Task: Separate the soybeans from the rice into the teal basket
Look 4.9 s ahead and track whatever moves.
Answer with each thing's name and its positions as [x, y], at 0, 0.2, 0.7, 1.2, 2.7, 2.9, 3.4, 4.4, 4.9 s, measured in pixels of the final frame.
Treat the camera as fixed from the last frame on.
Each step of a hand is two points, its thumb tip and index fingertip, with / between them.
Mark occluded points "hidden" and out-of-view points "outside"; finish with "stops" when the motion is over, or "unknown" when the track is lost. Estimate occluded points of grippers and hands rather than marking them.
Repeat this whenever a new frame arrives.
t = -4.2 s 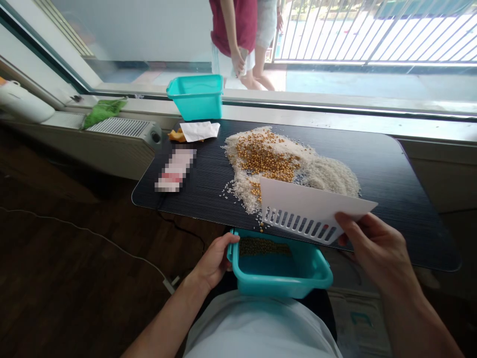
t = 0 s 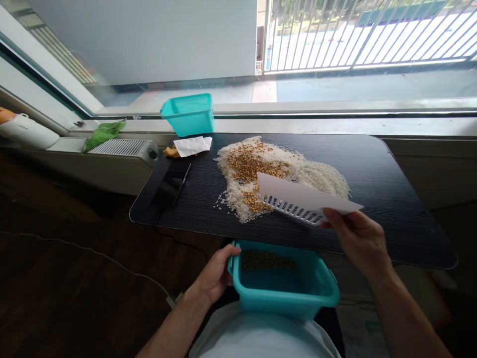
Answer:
white slotted plastic scraper: [302, 199] [298, 200] [314, 205] [334, 237] [274, 221] [238, 214] [248, 196] [350, 247] [327, 210]
teal basket with soybeans: [283, 279] [284, 280] [285, 280] [289, 282] hidden [257, 268] [254, 267] [299, 285] [284, 278]
right hand: [322, 208]/[323, 210] [317, 211]/[318, 212] [335, 215]/[335, 216] [360, 244]/[363, 249] [293, 228]/[296, 228] [261, 224]/[261, 222] [260, 214]/[257, 212] [375, 266]/[378, 258] [342, 225]/[348, 226]

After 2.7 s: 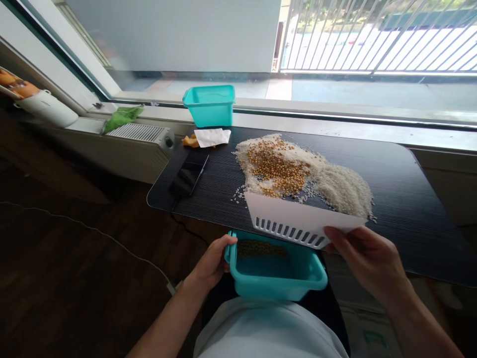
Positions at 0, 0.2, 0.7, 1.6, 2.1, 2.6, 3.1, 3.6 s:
white slotted plastic scraper: [297, 220] [261, 210] [270, 192] [373, 255] [351, 215] [352, 213] [349, 214] [338, 216]
teal basket with soybeans: hidden [274, 265] [270, 264] [315, 286] [301, 278] stops
right hand: [319, 229]/[319, 230] [287, 221]/[285, 219] [283, 212]/[278, 210] [402, 276]/[402, 269] [369, 231]/[373, 233] [383, 230]/[377, 232] [372, 227]/[372, 229] [364, 228]/[361, 228]

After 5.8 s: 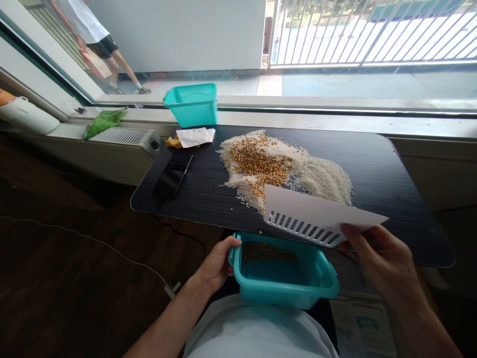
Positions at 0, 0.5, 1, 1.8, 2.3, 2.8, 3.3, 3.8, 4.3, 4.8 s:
white slotted plastic scraper: [315, 215] [283, 221] [322, 193] [302, 201] [319, 206] [307, 204] [306, 207] [315, 210] [315, 210] [309, 209]
teal basket with soybeans: hidden [272, 268] [268, 264] [282, 271] [281, 271] stops
right hand: [337, 226]/[336, 222] [305, 224]/[308, 225] [340, 203]/[344, 209] [322, 210]/[324, 211] [339, 217]/[341, 219] [328, 212]/[331, 215] [329, 216]/[331, 220] [337, 217]/[338, 219] [336, 219]/[338, 219] [329, 217]/[331, 218]

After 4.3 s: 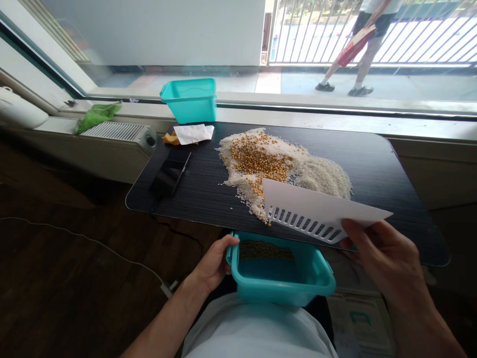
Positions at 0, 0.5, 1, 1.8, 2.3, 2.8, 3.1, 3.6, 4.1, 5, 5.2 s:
white slotted plastic scraper: [316, 210] [310, 209] [306, 207] [305, 209] [299, 211] [319, 228] [297, 221] [317, 194] [327, 194] [333, 208] [344, 216]
teal basket with soybeans: [279, 270] [279, 268] [278, 267] [278, 267] [277, 266] [278, 267] [277, 267] [277, 266] [278, 266] [284, 269] [289, 273]
right hand: [337, 219]/[338, 218] [331, 217]/[332, 218] [329, 215]/[330, 219] [328, 217]/[329, 219] [324, 218]/[323, 221] [341, 232]/[342, 231] [326, 226]/[329, 228] [338, 204]/[342, 208] [347, 206]/[351, 210] [355, 216]/[356, 218] [369, 225]/[369, 227]

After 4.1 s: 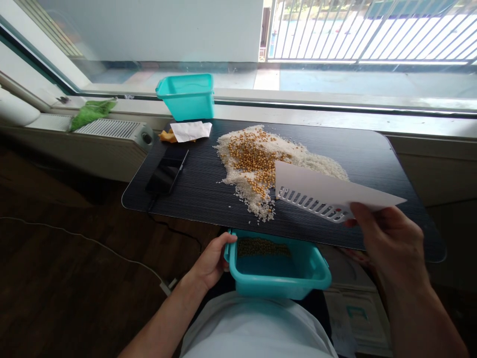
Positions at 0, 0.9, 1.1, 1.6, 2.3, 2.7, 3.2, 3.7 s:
white slotted plastic scraper: [326, 192] [331, 206] [342, 214] [319, 220] [317, 202] [316, 205] [320, 212] [311, 205]
teal basket with soybeans: [277, 264] [283, 267] [287, 271] [286, 270] [283, 268] stops
left hand: [238, 237]/[227, 245] [243, 237]/[232, 248] [246, 238]/[236, 248] [244, 239]/[237, 247] [241, 238]/[236, 245] stops
right hand: [346, 203]/[350, 208] [354, 214]/[355, 216] [368, 223]/[368, 224] [344, 222]/[342, 225] [340, 208]/[341, 210] [339, 212]/[339, 213] [341, 218]/[343, 216] [332, 211]/[336, 215]

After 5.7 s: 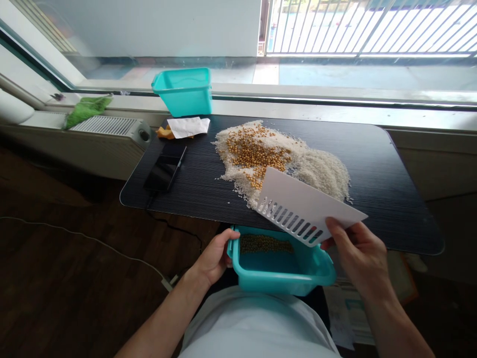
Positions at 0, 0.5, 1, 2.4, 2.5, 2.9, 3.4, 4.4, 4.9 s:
white slotted plastic scraper: [303, 206] [325, 194] [304, 195] [295, 201] [291, 205] [297, 213] [316, 188] [313, 201] [320, 202]
right hand: [321, 218]/[322, 224] [345, 206]/[350, 211] [324, 203]/[326, 207] [318, 207]/[319, 212] [317, 208]/[318, 214] [319, 216]/[322, 219] [333, 199]/[339, 205] [336, 212]/[338, 214] [342, 211]/[343, 213]

